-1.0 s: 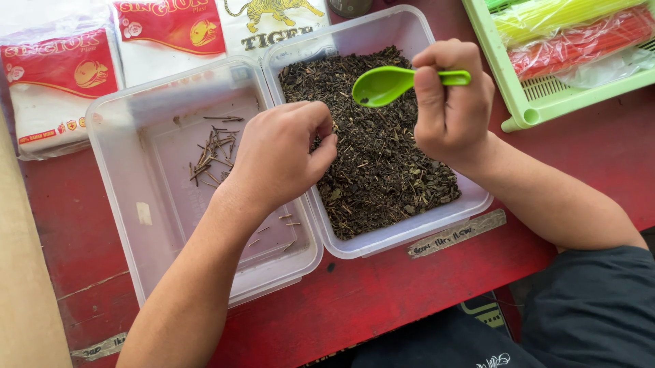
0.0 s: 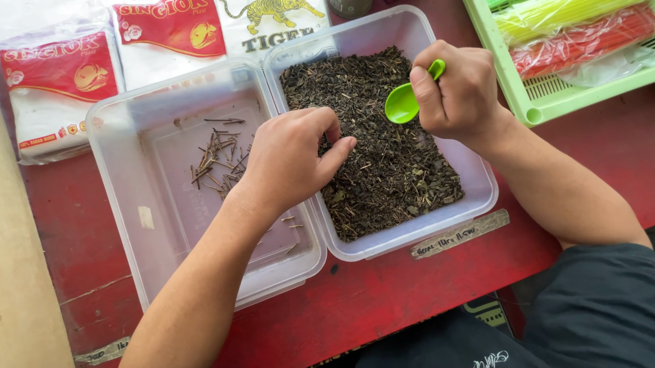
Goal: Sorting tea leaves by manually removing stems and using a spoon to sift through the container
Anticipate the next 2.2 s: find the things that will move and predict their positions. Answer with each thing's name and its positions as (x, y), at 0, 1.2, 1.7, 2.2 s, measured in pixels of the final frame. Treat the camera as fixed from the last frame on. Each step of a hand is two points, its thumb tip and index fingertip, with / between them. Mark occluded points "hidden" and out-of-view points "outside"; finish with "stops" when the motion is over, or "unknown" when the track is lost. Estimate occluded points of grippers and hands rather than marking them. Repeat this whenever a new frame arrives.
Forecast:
green plastic spoon: (409, 97) (406, 96) (389, 117) (387, 111)
left hand: (350, 142)/(329, 145) (345, 137)/(331, 142) (359, 145)/(341, 153) (344, 138)/(338, 146)
right hand: (418, 69)/(421, 76) (418, 53)/(419, 69) (401, 73)/(398, 91) (408, 92)/(404, 92)

